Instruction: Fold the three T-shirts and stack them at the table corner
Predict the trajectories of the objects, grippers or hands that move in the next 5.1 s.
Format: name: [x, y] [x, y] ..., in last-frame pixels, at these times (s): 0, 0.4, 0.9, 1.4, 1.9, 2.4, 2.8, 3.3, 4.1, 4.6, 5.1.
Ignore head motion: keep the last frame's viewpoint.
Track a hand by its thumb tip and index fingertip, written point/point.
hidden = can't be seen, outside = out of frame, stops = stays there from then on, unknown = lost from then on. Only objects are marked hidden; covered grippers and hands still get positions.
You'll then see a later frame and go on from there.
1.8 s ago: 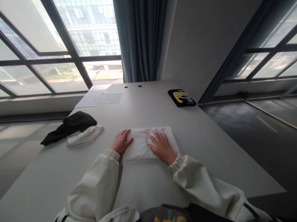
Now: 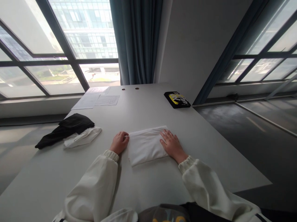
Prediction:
folded white T-shirt: [148, 146] [149, 147] [146, 162] [146, 163] [150, 155] [146, 152] [146, 153] [157, 134] [176, 65] [176, 96] [177, 96]
left hand: [128, 137]/[128, 135] [130, 139]/[132, 135] [137, 147]/[134, 147] [136, 142]/[135, 146] [134, 145]/[131, 146] [125, 134]/[125, 137] [126, 136]/[126, 139] [130, 139]/[130, 141] stops
right hand: [162, 140]/[160, 133] [165, 138]/[164, 131] [160, 143]/[156, 138] [156, 150]/[151, 145] [164, 141]/[161, 136] [161, 139]/[158, 135] [161, 141]/[154, 135] [169, 120]/[160, 118] [188, 63]/[189, 66] [182, 108]/[178, 103] [177, 107]/[176, 102]

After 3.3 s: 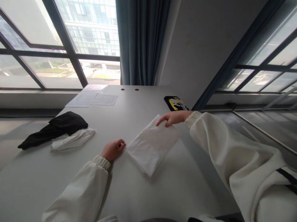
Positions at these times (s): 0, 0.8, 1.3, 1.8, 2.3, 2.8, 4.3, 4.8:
folded white T-shirt: [153, 143] [179, 70] [176, 101] [177, 102] stops
right hand: [167, 127]/[158, 125] [192, 69]/[192, 72] [181, 114]/[178, 109] [176, 113]/[175, 107] [175, 120]/[176, 112] [166, 133]/[164, 130] [146, 149]/[144, 139] [147, 150]/[144, 141]

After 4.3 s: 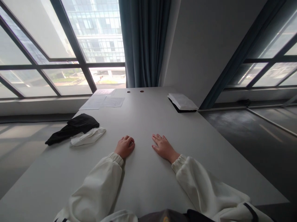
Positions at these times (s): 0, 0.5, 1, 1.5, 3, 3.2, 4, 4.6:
black Nike T-shirt: [75, 127] [75, 127] [75, 127] [75, 127] [109, 122] [109, 121] [109, 122] [131, 126]
crumpled white T-shirt: [88, 138] [88, 138] [88, 138] [89, 135] [96, 135] [96, 135] [96, 135] [107, 132]
left hand: [133, 144]/[134, 143] [133, 145]/[134, 143] [121, 137]/[121, 135] [94, 130]/[88, 129] [134, 135]/[137, 134] [128, 131]/[129, 128] [121, 130]/[120, 127] [135, 138]/[139, 134]
right hand: [153, 146]/[151, 137] [154, 147]/[150, 139] [154, 145]/[151, 144] [154, 145]/[151, 145] [154, 145]/[151, 144] [154, 145]/[151, 145] [154, 145]/[151, 144] [154, 145]/[149, 137]

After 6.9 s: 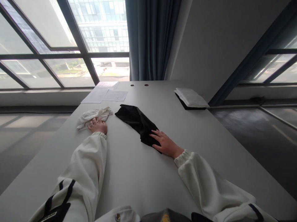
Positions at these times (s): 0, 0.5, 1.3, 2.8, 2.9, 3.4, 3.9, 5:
black Nike T-shirt: [139, 121] [141, 122] [139, 122] [143, 123] [143, 123] [147, 122] [147, 121] [145, 138]
left hand: [101, 121]/[99, 119] [140, 132]/[141, 126] [140, 130]/[140, 124] [148, 139]/[150, 133] [148, 138]/[150, 133] [143, 133]/[143, 127] [132, 127]/[129, 122] [157, 174]/[157, 173]
right hand: [153, 145]/[149, 135] [155, 144]/[151, 135] [154, 138]/[153, 139] [167, 130]/[166, 128] [169, 128]/[168, 128] [170, 126]/[170, 123] [161, 137]/[156, 131] [167, 125]/[165, 122]

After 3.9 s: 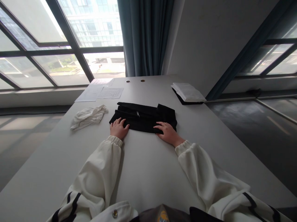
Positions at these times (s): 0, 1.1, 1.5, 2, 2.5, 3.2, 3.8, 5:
black Nike T-shirt: [144, 118] [142, 136] [145, 137] [141, 138] [147, 138] [146, 139] [144, 140] [148, 142]
left hand: [128, 125]/[126, 120] [154, 171]/[154, 170] [129, 139]/[130, 135] [113, 135]/[111, 138] [113, 141]/[117, 137] [129, 146]/[132, 136] [117, 144]/[118, 135] [126, 161]/[129, 144]
right hand: [158, 133]/[153, 128] [164, 121]/[162, 119] [150, 143]/[149, 142] [155, 139]/[158, 142] [168, 129]/[168, 128] [173, 132]/[168, 131] [173, 132]/[169, 129] [184, 150]/[180, 143]

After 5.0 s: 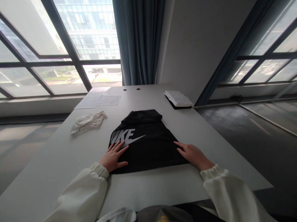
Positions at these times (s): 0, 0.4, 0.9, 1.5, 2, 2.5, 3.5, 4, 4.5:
black Nike T-shirt: [146, 143] [146, 146] [144, 145] [145, 143] [147, 142] [147, 143] [150, 148] [149, 144] [148, 149]
left hand: [126, 163]/[128, 146] [125, 164]/[129, 149] [140, 128]/[138, 127] [139, 129]/[137, 124] [134, 127]/[128, 124] [133, 129]/[128, 125] [134, 130]/[134, 126] [128, 119]/[126, 114] [117, 122]/[115, 125]
right hand: [178, 149]/[174, 143] [174, 150]/[171, 146] [146, 128]/[147, 127] [151, 124]/[152, 119] [158, 120]/[160, 118] [161, 122]/[163, 118] [162, 124]/[162, 122] [162, 116]/[164, 113] [170, 120]/[170, 121]

